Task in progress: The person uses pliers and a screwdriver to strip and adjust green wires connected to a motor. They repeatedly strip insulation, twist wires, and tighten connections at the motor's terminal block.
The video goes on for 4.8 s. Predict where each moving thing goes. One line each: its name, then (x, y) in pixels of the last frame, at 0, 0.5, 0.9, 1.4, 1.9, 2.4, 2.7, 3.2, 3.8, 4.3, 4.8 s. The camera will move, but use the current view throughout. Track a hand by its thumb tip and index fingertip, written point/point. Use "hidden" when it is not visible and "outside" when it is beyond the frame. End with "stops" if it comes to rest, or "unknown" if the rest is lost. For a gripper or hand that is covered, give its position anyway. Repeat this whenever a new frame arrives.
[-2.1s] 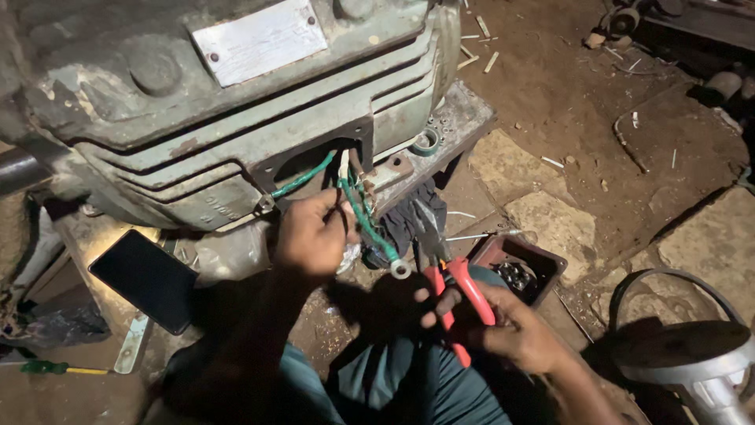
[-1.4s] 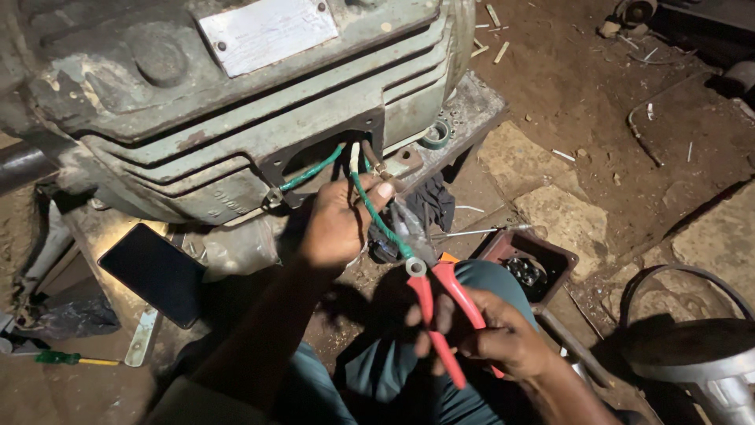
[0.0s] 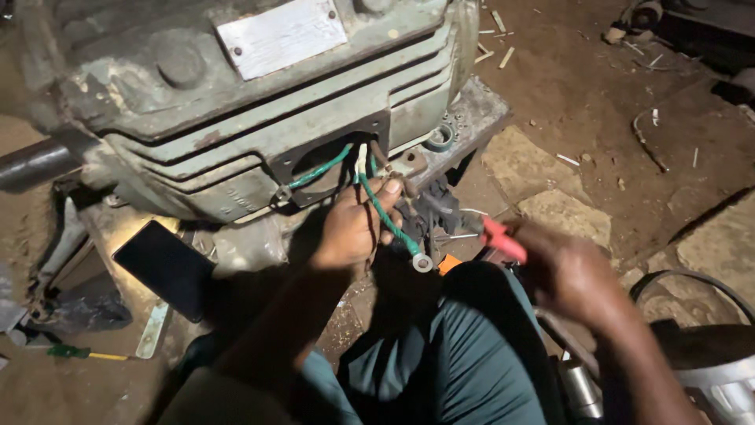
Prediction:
red-handled pliers: (486, 231) (439, 295) (558, 283) (435, 294) (429, 278) (427, 277) (463, 273) (453, 290) (436, 280) (460, 293) (476, 289)
left hand: (396, 185)/(412, 196) (387, 180)/(394, 186) (399, 182)/(408, 189) (402, 181)/(410, 182) (404, 178)/(407, 193) (404, 176)/(406, 197) (403, 180)/(411, 177) (408, 178)/(417, 181) (406, 175)/(414, 175) (401, 182)/(412, 173) (405, 187)/(409, 207)
right hand: (530, 278)/(501, 230) (462, 362)/(444, 346) (571, 367)/(541, 330) (461, 379)/(424, 324) (442, 353)/(416, 305) (439, 355)/(424, 318) (513, 340)/(476, 313) (485, 370)/(446, 321) (458, 354)/(436, 320) (483, 361)/(479, 340) (531, 346)/(491, 316)

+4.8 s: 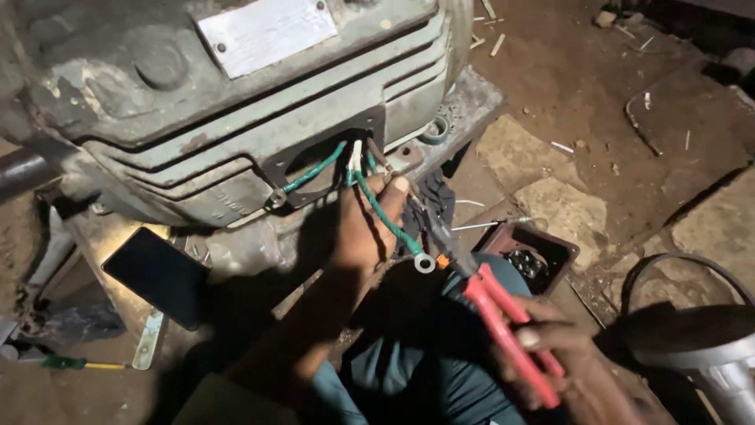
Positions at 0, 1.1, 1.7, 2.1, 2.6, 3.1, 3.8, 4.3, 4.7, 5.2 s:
red-handled pliers: (478, 283) (504, 229) (462, 282) (491, 204) (476, 114) (488, 125) stops
left hand: (403, 184)/(407, 203) (394, 178)/(407, 192) (399, 189)/(419, 198) (405, 200)/(386, 209) (385, 197)/(387, 205) (396, 181)/(405, 171) (397, 179)/(402, 175) (397, 184)/(399, 194) (400, 197)/(408, 201) (387, 188)/(388, 180)
right hand: (535, 339)/(493, 309) (561, 249)/(512, 234) (479, 309)/(454, 289) (484, 244)/(482, 209) (478, 142)/(484, 121) (412, 222)/(398, 201) (420, 232)/(432, 245) (436, 235)/(446, 242) (480, 93)/(497, 74) (411, 212)/(427, 224)

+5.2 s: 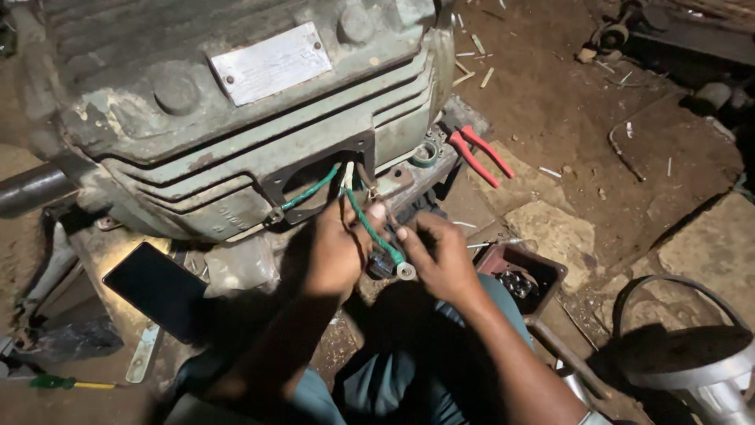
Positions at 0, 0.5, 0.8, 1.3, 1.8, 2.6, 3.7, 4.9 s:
left hand: (378, 206)/(380, 198) (367, 194)/(369, 201) (368, 191)/(375, 208) (389, 215)/(398, 226) (388, 219)/(395, 237) (373, 190)/(370, 215) (358, 180)/(368, 183) (367, 186)/(370, 193)
right hand: (400, 229)/(416, 241) (411, 230)/(416, 241) (406, 232)/(412, 250) (398, 233)/(401, 244) (402, 240)/(402, 257) (417, 228)/(404, 251) (407, 240)/(409, 253) (398, 245)/(403, 254)

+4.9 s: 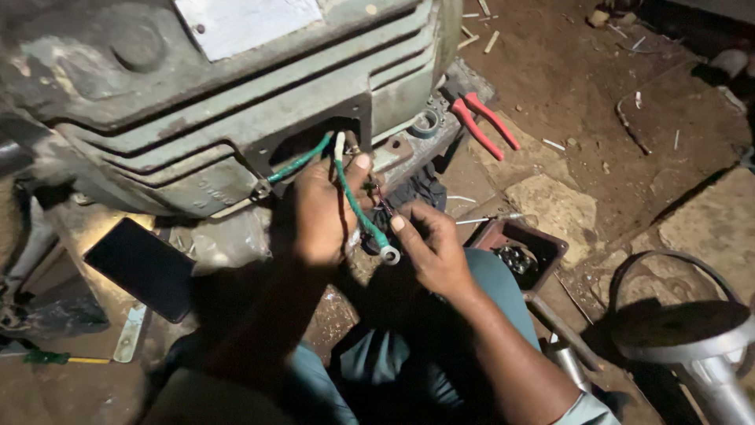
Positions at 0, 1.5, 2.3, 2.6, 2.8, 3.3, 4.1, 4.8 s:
black smartphone: (142, 268) (142, 268) (142, 268) (142, 268) (142, 268) (142, 268) (168, 254) (102, 213)
bunch of green motor lead wires: (356, 205) (361, 169) stops
left hand: (363, 158)/(366, 165) outside/(426, 412) outside outside outside (62, 347)/(23, 315) (133, 241)/(143, 250) (78, 179)/(84, 193)
right hand: (396, 221)/(401, 231) (381, 274)/(387, 274) (375, 275)/(383, 276) (404, 320)/(416, 320) (470, 355)/(467, 354) (463, 331)/(459, 323) (301, 334)/(308, 327) (326, 297)/(332, 295)

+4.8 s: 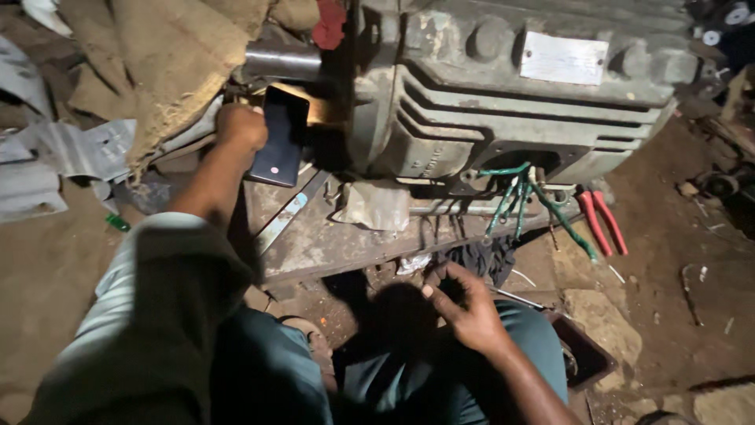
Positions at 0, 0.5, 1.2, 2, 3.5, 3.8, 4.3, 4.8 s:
black smartphone: (278, 136) (317, 136) stops
short white insulation sleeve: hidden hidden hidden hidden hidden (314, 153) (439, 251) (454, 254)
left hand: (273, 103)/(266, 115) (307, 193)/(277, 181) (296, 208)/(283, 194) (304, 162)/(300, 163) (302, 167)/(298, 164) (312, 145)/(308, 133) (434, 254)/(430, 247) (449, 256)/(445, 250)
right hand: (427, 292)/(432, 292) (440, 287)/(445, 286) (441, 301)/(448, 294) (445, 295)/(451, 293) (453, 297)/(455, 290) (451, 294)/(454, 283) (444, 261)/(453, 247) (458, 266)/(459, 258)

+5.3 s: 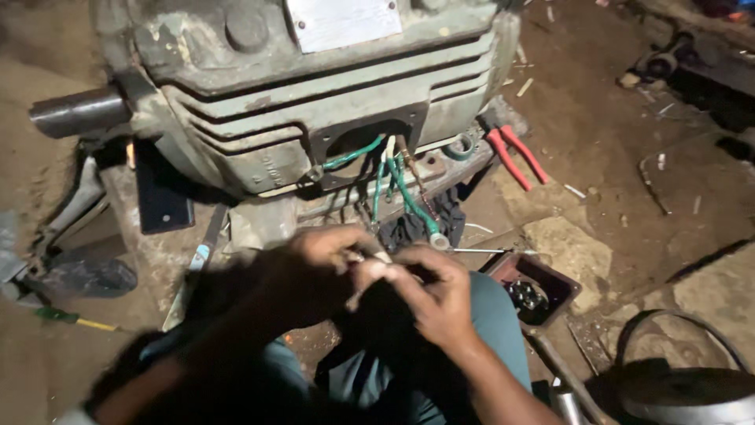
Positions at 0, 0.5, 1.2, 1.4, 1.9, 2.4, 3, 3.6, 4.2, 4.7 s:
bunch of green motor lead wires: (399, 183) (415, 185) (420, 186) (422, 186) (420, 187) (422, 185) (429, 182) stops
short white insulation sleeve: (380, 256) (469, 246) (466, 234) (466, 232) hidden hidden hidden hidden hidden hidden
left hand: (376, 263)/(374, 252) (440, 193)/(441, 204) (442, 187)/(443, 189) (444, 188)/(442, 196) (438, 178)/(435, 195) (432, 177)/(435, 181) (440, 177)/(442, 183) (445, 173)/(449, 179) (446, 169)/(449, 174) (440, 169)/(429, 181)
right hand: (392, 270)/(392, 260) (465, 253)/(467, 243) (459, 238)/(466, 226) (460, 235)/(467, 222) (445, 222)/(452, 215) (448, 205)/(433, 216) (451, 197)/(438, 206) (451, 189)/(444, 196) (445, 186)/(439, 193) (439, 199)/(449, 193)

